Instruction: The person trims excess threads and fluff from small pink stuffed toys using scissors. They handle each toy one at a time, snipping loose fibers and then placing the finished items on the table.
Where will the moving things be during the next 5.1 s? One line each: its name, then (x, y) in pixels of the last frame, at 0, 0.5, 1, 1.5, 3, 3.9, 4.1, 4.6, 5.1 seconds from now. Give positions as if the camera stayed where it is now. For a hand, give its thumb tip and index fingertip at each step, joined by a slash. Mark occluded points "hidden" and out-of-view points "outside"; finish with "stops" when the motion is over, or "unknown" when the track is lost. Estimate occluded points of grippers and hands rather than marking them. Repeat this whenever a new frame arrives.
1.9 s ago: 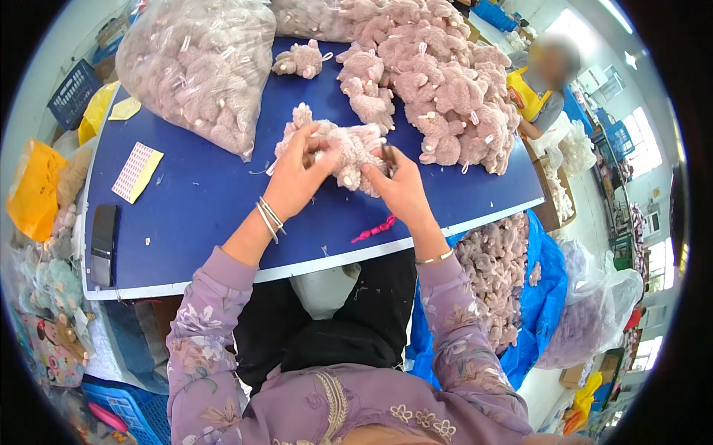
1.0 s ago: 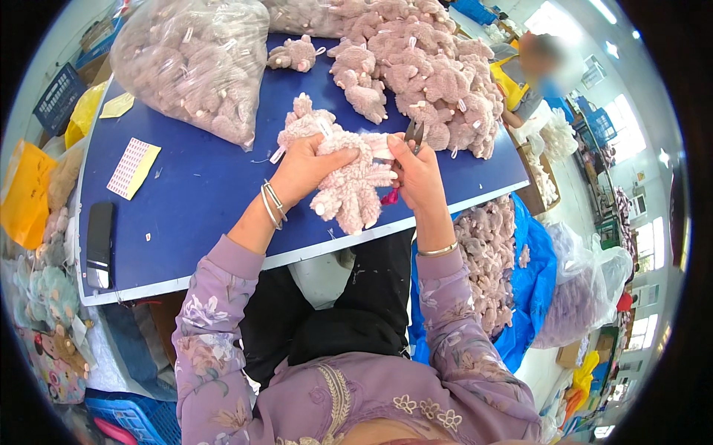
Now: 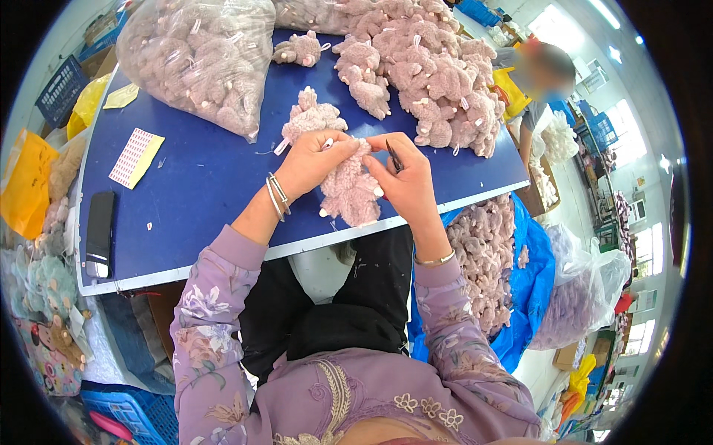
small pink plush toy: (351, 186) (348, 191) (354, 171) (353, 176) (313, 217) (203, 300) (215, 304) (270, 310) (259, 287)
black thread snips with pink cord: (393, 157) (400, 153) (417, 146) (391, 145) (395, 114) (219, 184) (199, 200) (190, 175) (226, 190)
sheet of red arrow stickers: (136, 158) (136, 158) (136, 158) (136, 158) (136, 158) (136, 158) (184, 179) (177, 220) (195, 201)
left hand: (354, 146)/(352, 158) (354, 146)/(357, 159) (349, 141)/(348, 148) (351, 145)/(351, 150) (314, 184)/(314, 184) (193, 269)/(198, 271) (210, 273)/(214, 273) (265, 275)/(269, 268) (226, 257)/(226, 236)
right hand: (370, 160)/(371, 147) (378, 152)/(375, 156) (389, 146)/(386, 152) (365, 152)/(368, 157) (370, 118)/(361, 123) (215, 188)/(208, 185) (200, 201)/(201, 194) (190, 190)/(202, 178) (216, 216)/(227, 218)

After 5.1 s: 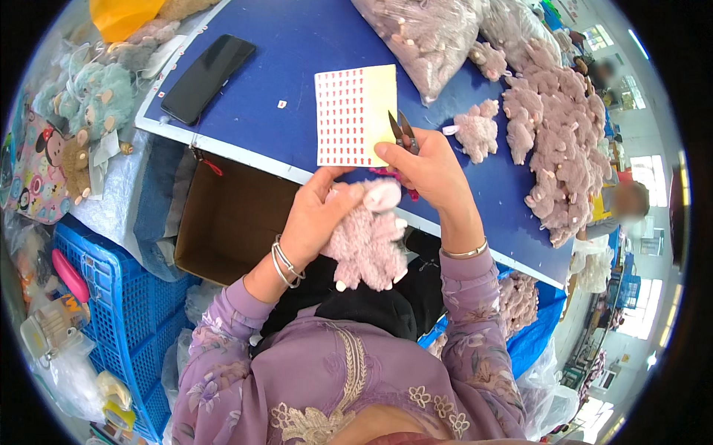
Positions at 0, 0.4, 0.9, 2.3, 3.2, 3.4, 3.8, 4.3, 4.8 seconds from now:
small pink plush toy: (365, 236) (378, 233) (385, 239) (382, 236) (391, 228) (392, 233) (391, 242) (395, 247) (405, 245)
black thread snips with pink cord: (403, 132) (440, 148) (427, 176) (419, 182) (442, 196) (442, 197) (445, 196) (443, 195) (468, 200)
sheet of red arrow stickers: (355, 117) (350, 129) (349, 131) (358, 124) (317, 116) stops
left hand: (359, 189)/(359, 169) (362, 179)/(373, 177) (376, 188)/(385, 180) (373, 182)/(379, 178) (380, 168)/(388, 169) (391, 174)/(398, 170) (400, 184)/(408, 177) (409, 192)/(423, 181) (415, 191)/(427, 179)
right hand: (379, 147)/(379, 154) (408, 156)/(416, 148) (400, 191)/(403, 172) (399, 186)/(404, 181) (420, 213)/(421, 209) (426, 215)/(427, 212) (432, 215)/(435, 213) (431, 218)/(433, 211) (449, 210)/(437, 193)

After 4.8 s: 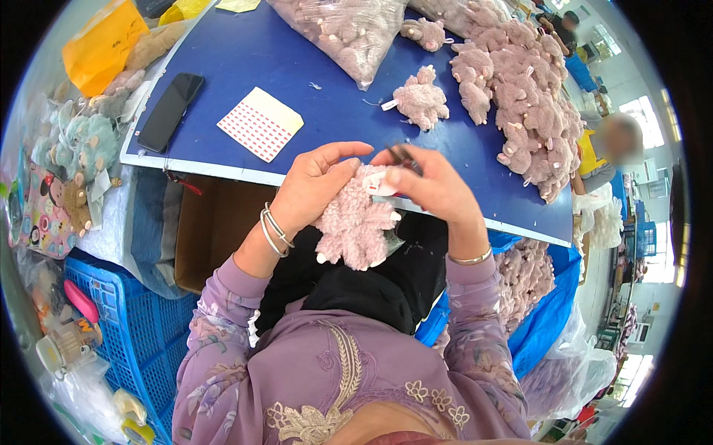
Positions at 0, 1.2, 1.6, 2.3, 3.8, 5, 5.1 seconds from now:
small pink plush toy: (355, 219) (422, 211) (440, 224) (437, 225) (487, 193) (579, 216) (578, 211)
black thread snips with pink cord: (405, 160) hidden (471, 212) (467, 209) (513, 227) hidden hidden
left hand: (354, 166)/(367, 153) (419, 179)/(420, 167) (439, 196)/(443, 179) unknown
right hand: (383, 173)/(377, 162) (471, 210)/(462, 207) (469, 215)/(473, 218) (464, 216)/(471, 218) (492, 220)/(497, 205) (573, 228)/(571, 231) (575, 218)/(573, 221)

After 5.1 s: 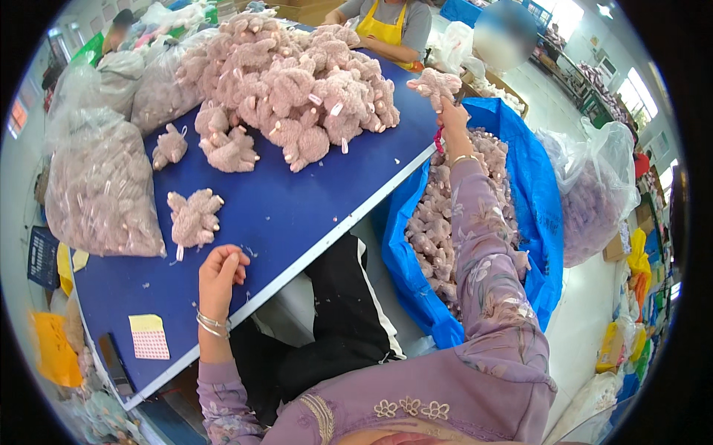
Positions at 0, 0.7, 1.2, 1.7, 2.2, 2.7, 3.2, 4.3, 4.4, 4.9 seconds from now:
small pink plush toy: (436, 86) (396, 60) (393, 76) (389, 68) hidden hidden hidden hidden hidden hidden
small pink plush toy: (231, 151) (231, 151) (231, 151) (231, 151) (227, 148) (189, 189) (180, 224) (197, 212) (195, 216) (204, 238)
black thread snips with pink cord: hidden hidden hidden (418, 110) hidden hidden (222, 149) (221, 157) (218, 163) (204, 181)
left hand: (234, 253)/(240, 253) (222, 266)/(226, 265) (218, 268)/(221, 268) (227, 231)/(237, 241) (181, 222)/(186, 220) (179, 221)/(158, 206) (177, 227)/(172, 209) (172, 219)/(175, 213) (172, 219)/(173, 212) (200, 231)/(199, 215)
right hand: (440, 95)/(441, 100) (404, 65)/(406, 70) (410, 81)/(420, 82) (405, 111)/(397, 118) (235, 161)/(243, 139) (195, 187)/(192, 179) (202, 177)/(194, 173) (204, 169)/(208, 180) (203, 178)/(208, 187) (190, 201)/(194, 195)

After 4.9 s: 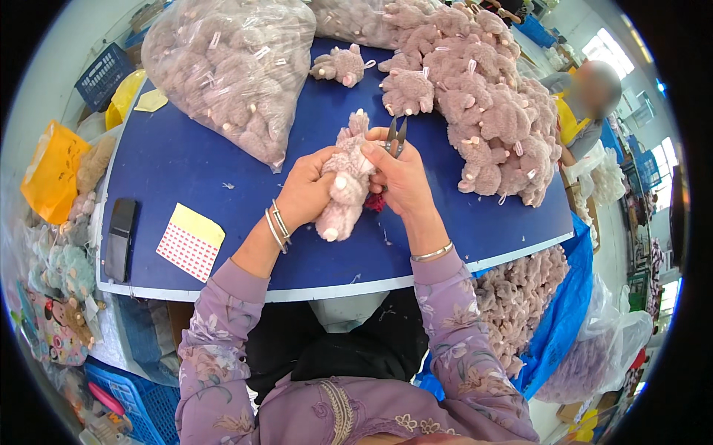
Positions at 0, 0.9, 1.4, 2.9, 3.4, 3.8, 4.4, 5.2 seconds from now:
small pink plush toy: (346, 189) (338, 187) (332, 181) (236, 317) (246, 317) stops
black thread snips with pink cord: (396, 138) (370, 153) (367, 151) (244, 261) (255, 231) stops
sheet of red arrow stickers: (191, 241) (191, 241) (191, 241) (191, 241) (206, 247) stops
left hand: (343, 177)/(353, 161) (332, 149)/(333, 160) (327, 140)/(333, 149) (227, 301)/(224, 299) (243, 303)/(231, 306) stops
right hand: (368, 145)/(369, 141) (343, 173)/(354, 162) (346, 160)/(349, 164) (234, 263)/(236, 250) (247, 242)/(259, 229) stops

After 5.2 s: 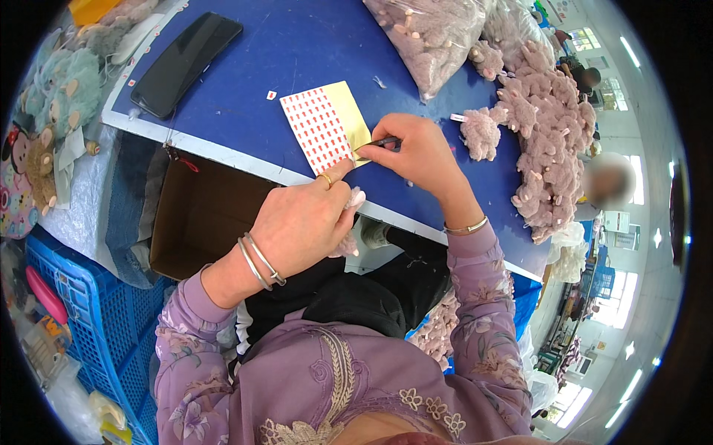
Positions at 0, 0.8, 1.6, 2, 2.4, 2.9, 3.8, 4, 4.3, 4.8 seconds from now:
small pink plush toy: (349, 226) (344, 225) (347, 220) (352, 218) (353, 221) (355, 224) (366, 220) (368, 217) stops
black thread snips with pink cord: (383, 142) (363, 97) (410, 148) (422, 150) (421, 150) (424, 157) (432, 174) stops
sheet of red arrow stickers: (325, 127) (332, 138) (386, 178) (391, 182) (395, 190) (393, 187) (396, 173) (395, 171) (392, 189) (392, 189)
left hand: (355, 206)/(331, 207) (348, 207)/(334, 200) (361, 180)/(372, 165) (360, 185)/(376, 171) (358, 194)/(377, 180) (355, 195)/(376, 184) (374, 184)/(386, 169) (368, 189)/(384, 174) (365, 192)/(381, 178) (375, 187)/(388, 174)
right hand: (366, 151)/(380, 144) (347, 114)/(356, 105) (382, 151)/(388, 131) (384, 158)/(391, 145) (385, 172)/(392, 166) (390, 177)/(392, 149) (402, 168)/(407, 159) (400, 174)/(406, 163) (400, 177)/(405, 168) (399, 171)/(408, 166)

